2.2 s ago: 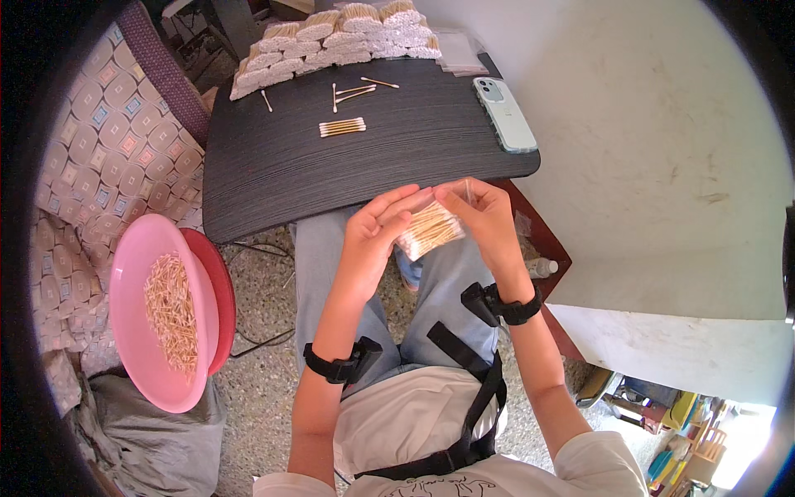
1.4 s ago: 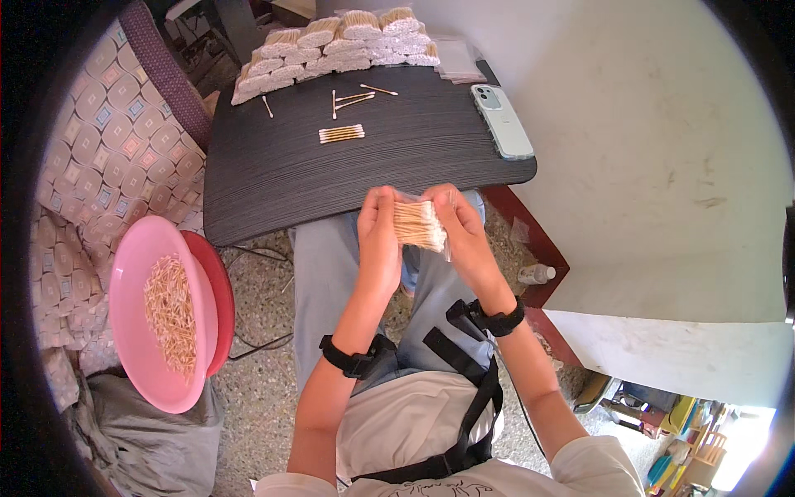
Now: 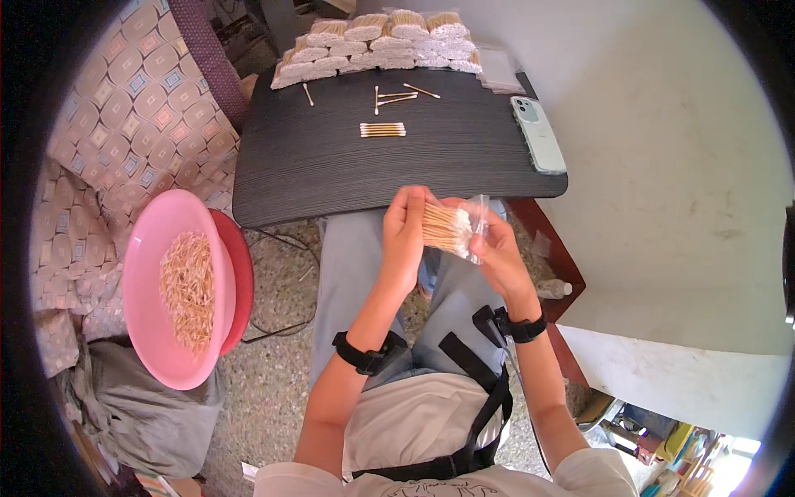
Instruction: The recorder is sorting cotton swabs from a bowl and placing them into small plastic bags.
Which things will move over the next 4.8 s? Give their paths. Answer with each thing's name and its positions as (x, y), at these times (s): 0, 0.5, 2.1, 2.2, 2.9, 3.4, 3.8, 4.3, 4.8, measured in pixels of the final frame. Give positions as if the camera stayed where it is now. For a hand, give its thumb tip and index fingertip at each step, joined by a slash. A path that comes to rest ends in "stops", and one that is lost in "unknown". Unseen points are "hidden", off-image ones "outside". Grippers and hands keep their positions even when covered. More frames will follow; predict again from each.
small clear plastic bag of cotton swabs: (448, 229) (449, 223) (458, 217) (458, 218) (450, 225) (452, 227) (452, 238) (454, 246) (458, 239)
left hand: (416, 188)/(435, 201) (422, 185)/(433, 184) (445, 239)/(442, 222) (443, 239)/(439, 224) (437, 226)/(429, 201) (445, 226)/(438, 201) (444, 224)/(444, 212) (442, 213)/(446, 212) (444, 193)/(447, 185)
right hand: (469, 238)/(453, 207) (480, 201)/(473, 199) (481, 224)/(473, 195) (481, 225)/(473, 195) (469, 234)/(465, 203) (473, 221)/(470, 208) (474, 225)/(469, 214) (474, 219)/(474, 226) (472, 213)/(470, 214)

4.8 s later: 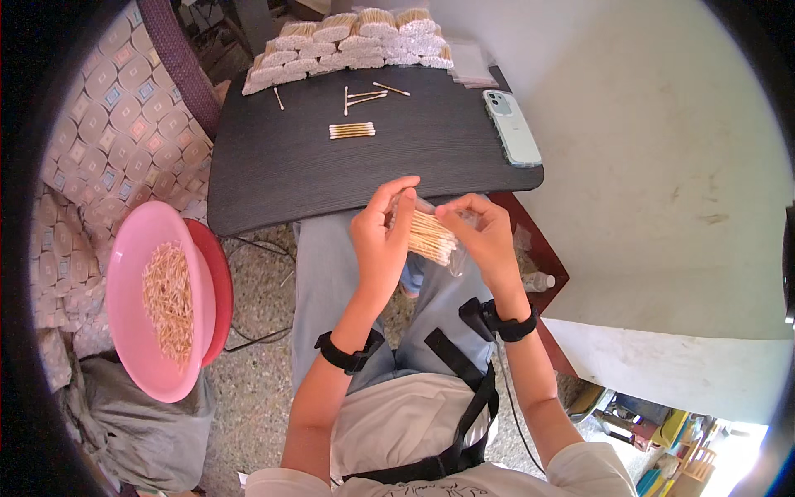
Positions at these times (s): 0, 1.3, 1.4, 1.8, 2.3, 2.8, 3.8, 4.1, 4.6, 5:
small clear plastic bag of cotton swabs: (431, 237) (495, 131) stops
small bunch of cotton swabs: (352, 129) (352, 129) (352, 129) (342, 128) (340, 125) (335, 131) (336, 129) (343, 131) (348, 132) (336, 140)
single cotton swab: (278, 98) (278, 98) (278, 98) (278, 98) (278, 98) (278, 98) (329, 112) (350, 122) hidden hidden
single cotton swab: (345, 101) (345, 101) (345, 101) (329, 100) (337, 108) (343, 125) hidden hidden hidden hidden
single cotton swab: (366, 93) (366, 93) (366, 93) (356, 105) hidden hidden hidden hidden hidden hidden
left hand: (412, 192)/(416, 184) (365, 136)/(359, 113) (364, 134)/(355, 113) (345, 122)/(335, 111) (335, 127)/(339, 110) (335, 128)/(335, 112) (326, 127)/(326, 114) (331, 127)/(335, 120) (333, 113)/(336, 105) (329, 101)/(341, 93)
right hand: (442, 211)/(440, 211) (391, 115)/(391, 79) (385, 112)/(379, 84) (373, 108)/(364, 104) (365, 102)/(347, 93) (356, 115)/(354, 115) (355, 110)/(348, 112) (362, 116)/(346, 118) (364, 120)/(351, 110) (339, 133)/(328, 118)

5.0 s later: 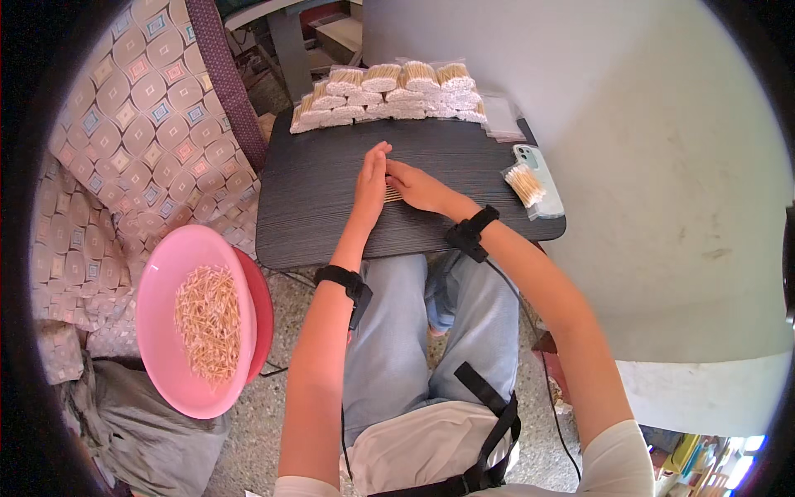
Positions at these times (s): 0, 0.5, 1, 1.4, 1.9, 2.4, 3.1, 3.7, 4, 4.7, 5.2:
small clear plastic bag of cotton swabs: (524, 185) (524, 185) (524, 185) (524, 185) (524, 185) (524, 185) (524, 185) (524, 185) (522, 184) (427, 200) (426, 201)
small bunch of cotton swabs: (393, 191) (395, 191) (397, 202) (398, 209) hidden hidden (426, 269) (481, 243) (477, 228) (467, 197) (459, 231)
left hand: (379, 150)/(387, 141) (359, 156)/(371, 146) (390, 181)/(391, 165) (396, 210)/(393, 180) (392, 205)/(393, 192) (395, 203)/(391, 198) (418, 239)/(432, 231) (447, 264)/(442, 270) (451, 283)/(449, 285) (444, 236)/(437, 215) (438, 224)/(436, 221)
right hand: (386, 180)/(375, 164) (404, 178)/(395, 163) (397, 203)/(391, 180) (404, 212)/(393, 186) (407, 207)/(408, 201) (408, 203)/(412, 200) (427, 278)/(425, 271) (495, 262)/(487, 260) (546, 195)/(546, 196) (467, 217)/(468, 217) (463, 238)/(457, 252)

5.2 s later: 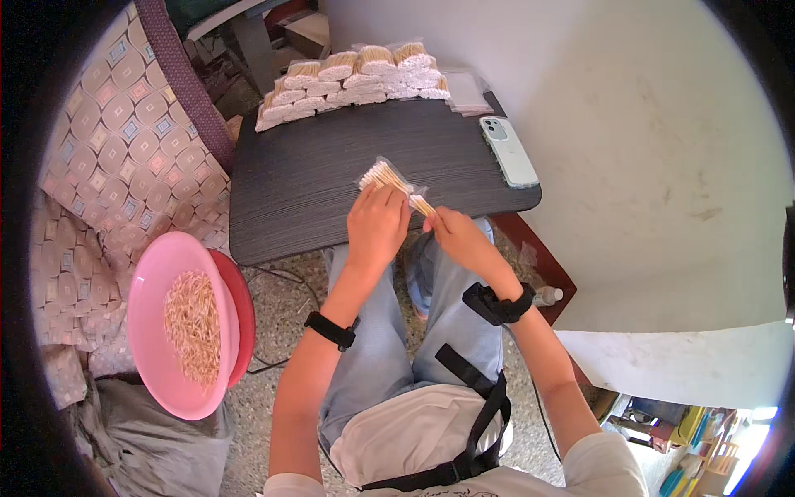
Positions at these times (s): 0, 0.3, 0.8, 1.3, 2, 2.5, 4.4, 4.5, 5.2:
small clear plastic bag of cotton swabs: (388, 180) (386, 180) (384, 184) (381, 188) (382, 187) (382, 187) (411, 190) (388, 159) (385, 172)
small bunch of cotton swabs: (425, 207) (424, 213) (419, 205) (409, 198) (414, 202) hidden hidden hidden hidden
left hand: (404, 203)/(401, 200) (408, 199)/(403, 197) (407, 200)/(406, 185) (406, 203)/(405, 184) (409, 206)/(409, 182) (407, 209)/(406, 182) (408, 197)/(406, 181) (390, 165)/(392, 155) (379, 164)/(382, 157)
right hand: (431, 215)/(429, 230) (430, 219)/(429, 230) (423, 210)/(424, 226) (412, 204)/(412, 219) (416, 212)/(429, 202) (415, 194)/(418, 188) (428, 157)/(422, 150) (411, 156)/(411, 135) (389, 161)/(386, 156)

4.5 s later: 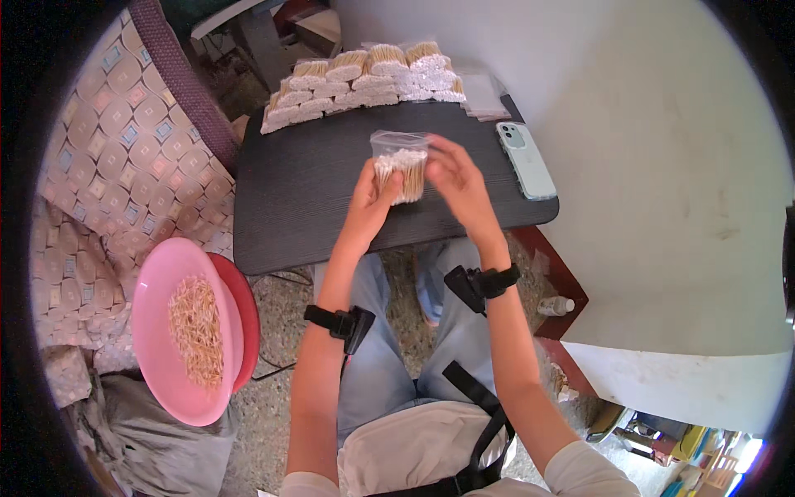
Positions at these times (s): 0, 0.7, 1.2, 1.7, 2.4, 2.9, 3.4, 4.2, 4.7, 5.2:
small clear plastic bag of cotton swabs: (400, 168) (397, 181) (399, 186) (397, 189) (394, 185) (393, 185) (392, 185) (395, 184) stops
left hand: (402, 175)/(404, 164) (390, 173)/(394, 165) (385, 173)/(397, 172) (388, 172)/(397, 170) (385, 166)/(397, 169) (385, 166)/(395, 169) (384, 166)/(396, 168) (389, 166)/(399, 169) stops
right hand: (425, 167)/(424, 144) (402, 171)/(399, 165) (407, 164)/(398, 163) (409, 163)/(400, 161) (398, 166)/(391, 171) stops

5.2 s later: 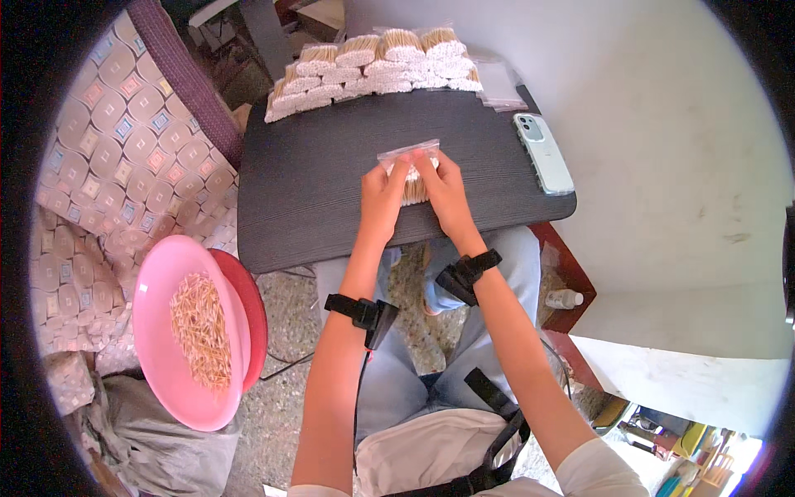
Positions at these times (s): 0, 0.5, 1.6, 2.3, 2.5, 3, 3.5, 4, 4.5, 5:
small clear plastic bag of cotton swabs: (411, 174) (409, 174) (404, 173) (428, 167) (401, 173) (419, 174) (442, 163) stops
left hand: (404, 156)/(415, 159) (400, 159)/(412, 164) (399, 152)/(412, 153) (411, 150)/(423, 154) (401, 153)/(415, 159) (384, 146)/(419, 155) (381, 154)/(393, 147) (208, 325)/(186, 297) (234, 352)/(207, 312) (222, 342)/(203, 311)

